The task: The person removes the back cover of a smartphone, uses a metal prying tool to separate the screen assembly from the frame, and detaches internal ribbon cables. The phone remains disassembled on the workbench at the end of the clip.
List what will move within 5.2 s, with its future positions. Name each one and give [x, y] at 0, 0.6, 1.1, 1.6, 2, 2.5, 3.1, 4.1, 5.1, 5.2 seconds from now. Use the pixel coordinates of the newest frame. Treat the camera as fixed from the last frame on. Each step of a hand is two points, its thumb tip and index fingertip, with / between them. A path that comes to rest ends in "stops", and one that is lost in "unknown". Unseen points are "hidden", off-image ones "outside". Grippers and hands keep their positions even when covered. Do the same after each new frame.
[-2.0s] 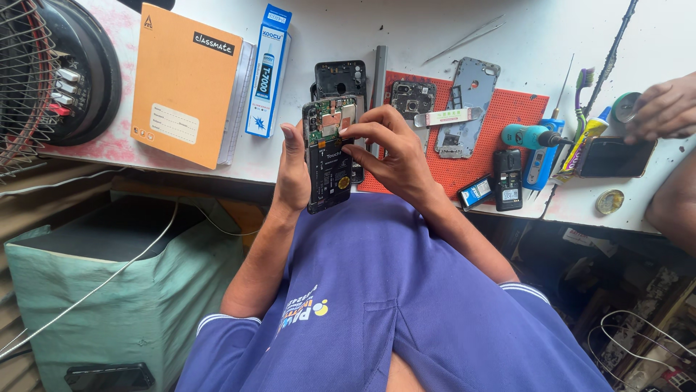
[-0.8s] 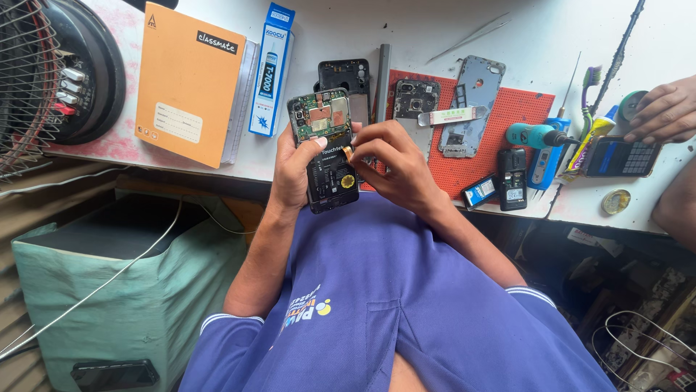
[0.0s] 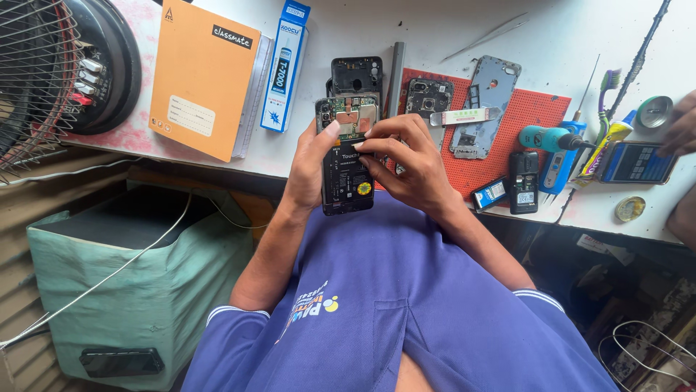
opened smartphone with exposed battery and circuit board: [347, 154] [353, 155] [362, 153] [364, 155] [363, 156] [364, 154] [363, 155] [363, 154] [353, 146] [335, 134]
left hand: [333, 127]/[355, 114] [352, 149]/[359, 117] [371, 161]/[369, 100] [366, 167]/[368, 114] [362, 170]/[363, 117] [364, 169]/[365, 116] [362, 168]/[363, 115] [362, 168]/[363, 115] [318, 120]/[348, 99] [306, 106]/[322, 87]
right hand: [364, 160]/[362, 147] [373, 158]/[371, 146] [369, 155]/[363, 143] [373, 165]/[371, 157] [393, 146]/[402, 124] [395, 148]/[405, 125] [394, 148]/[404, 125] [393, 148]/[403, 124] [412, 134]/[419, 114] [418, 130]/[425, 112]

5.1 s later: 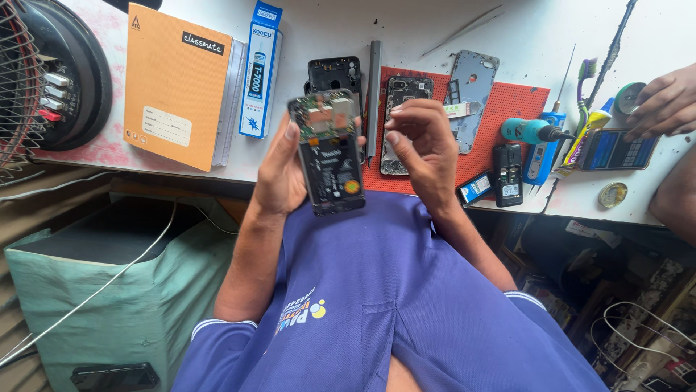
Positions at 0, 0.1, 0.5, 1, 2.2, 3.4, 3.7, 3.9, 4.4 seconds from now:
opened smartphone with exposed battery and circuit board: [327, 152] [310, 141] [301, 126] [285, 134] [320, 128] [313, 93] stops
black phone back cover: [335, 79] [335, 79] [335, 79] [329, 122] hidden hidden hidden hidden hidden
left hand: [293, 127]/[323, 105] [280, 114]/[296, 93] [262, 94]/[284, 88] [238, 103]/[266, 90] [300, 145]/[287, 122] [440, 171]/[422, 81] [299, 105]/[335, 48] [262, 143]/[324, 74] [282, 73]/[230, 17]
right hand: [390, 136]/[396, 116] [395, 132]/[401, 113] [365, 124]/[366, 98] [352, 119]/[353, 87] [345, 158]/[352, 111] [458, 177]/[419, 121] [551, 153]/[477, 68] [501, 125]/[420, 73] [372, 198]/[356, 185]

